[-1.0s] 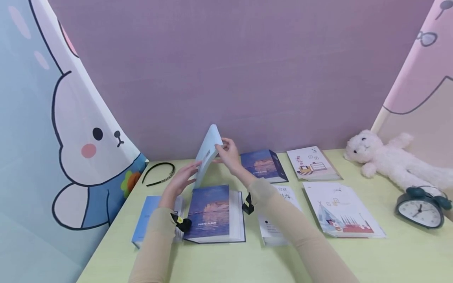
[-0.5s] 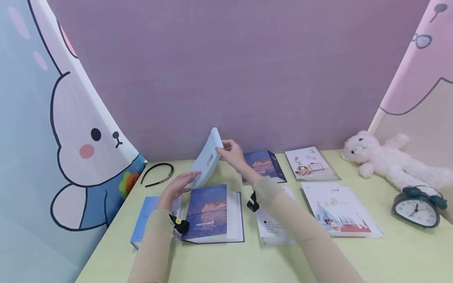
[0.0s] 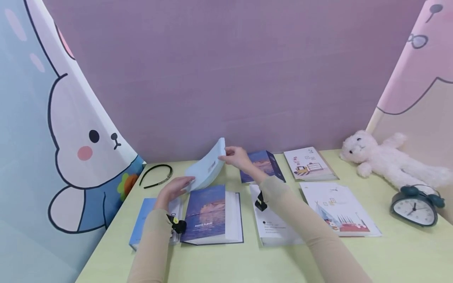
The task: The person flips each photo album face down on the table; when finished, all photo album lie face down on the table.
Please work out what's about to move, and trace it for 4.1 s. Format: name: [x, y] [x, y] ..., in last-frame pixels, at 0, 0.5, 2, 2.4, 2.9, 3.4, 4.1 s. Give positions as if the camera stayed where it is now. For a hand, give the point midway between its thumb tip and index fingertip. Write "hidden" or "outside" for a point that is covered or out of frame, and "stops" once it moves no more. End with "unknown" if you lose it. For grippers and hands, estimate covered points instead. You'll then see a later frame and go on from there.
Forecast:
right hand: [221, 153] [226, 161] [224, 179] [224, 177] [226, 176] [223, 177] [223, 174]

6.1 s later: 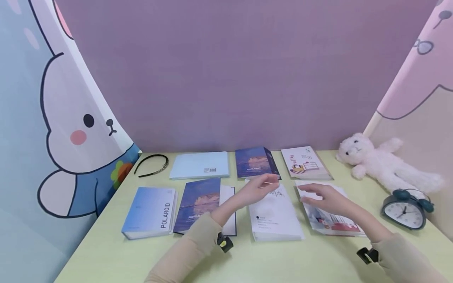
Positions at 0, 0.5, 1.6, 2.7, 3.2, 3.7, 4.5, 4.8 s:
white photo album with castle illustration: [331, 210] [331, 210] [328, 207] [325, 203] [320, 198] [317, 193] stops
left hand: [279, 181] [301, 193] [306, 212] [309, 211] [308, 205] [309, 201] [309, 199] [310, 203]
right hand: [299, 194] [311, 208] [314, 220] [323, 216] [321, 204] [324, 192] [329, 191] [331, 196]

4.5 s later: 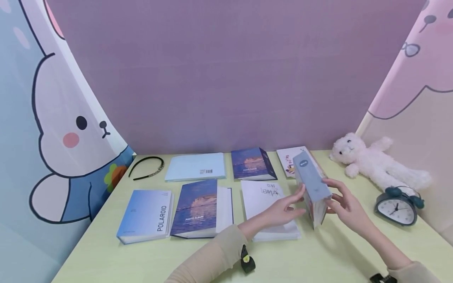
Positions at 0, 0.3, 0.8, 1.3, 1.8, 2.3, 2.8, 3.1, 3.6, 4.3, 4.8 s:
white photo album with castle illustration: [312, 189] [314, 190] [316, 191] [319, 193] [321, 198] [321, 202] stops
left hand: [305, 198] [306, 202] [310, 209] [308, 213] [309, 219] [309, 224] [310, 227] [310, 227] [310, 229] [310, 227] [309, 218]
right hand: [324, 189] [326, 194] [327, 192] [334, 189] [343, 193] [348, 198] [348, 207] [345, 211] [343, 210] [341, 210] [326, 196]

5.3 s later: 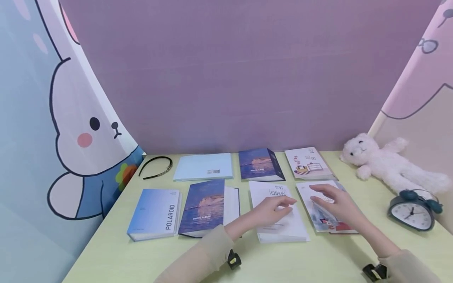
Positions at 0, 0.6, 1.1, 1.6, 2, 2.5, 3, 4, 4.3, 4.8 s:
white photo album with black lettering: [277, 211] [277, 211] [277, 211] [277, 211] [275, 211] [270, 208] [270, 206] [267, 198] [265, 196] [266, 193]
left hand: [294, 206] [262, 194] [249, 197] [249, 201] [250, 203] [248, 203] [248, 203] [248, 186] [246, 186] [251, 186]
right hand: [310, 194] [279, 205] [271, 214] [267, 221] [267, 224] [262, 220] [261, 217] [265, 205] [266, 199] [270, 187]

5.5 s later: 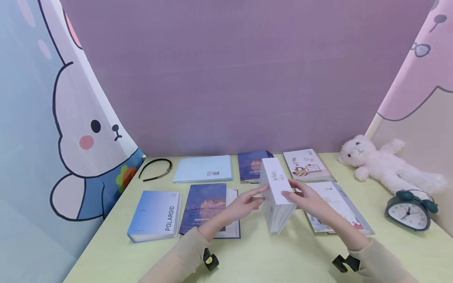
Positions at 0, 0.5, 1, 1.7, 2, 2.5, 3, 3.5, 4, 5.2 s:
white photo album with black lettering: [277, 194] [282, 197] [281, 198] [278, 204] [272, 207] stops
left hand: [265, 194] [270, 205] [268, 212] [263, 212] [259, 210] [255, 213] unknown
right hand: [284, 186] [290, 186] [293, 189] [294, 200] [291, 208] [288, 207] [288, 206] [288, 206] [286, 200] [229, 203]

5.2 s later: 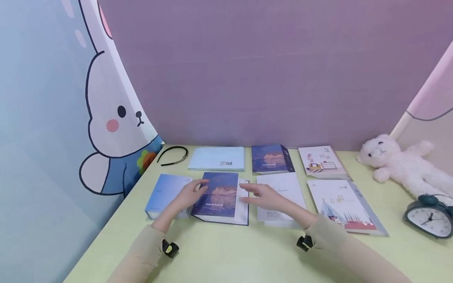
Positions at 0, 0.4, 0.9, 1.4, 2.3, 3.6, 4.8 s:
dark blue photo album with sunset cliff cover: [222, 198] [221, 198] [221, 197] [220, 198] [216, 192] [217, 185] [232, 185]
left hand: [207, 184] [201, 187] [201, 190] [201, 192] [197, 178] [207, 168] [221, 186]
right hand: [239, 192] [229, 201] [227, 202] [227, 203] [215, 195] [220, 174] [235, 172]

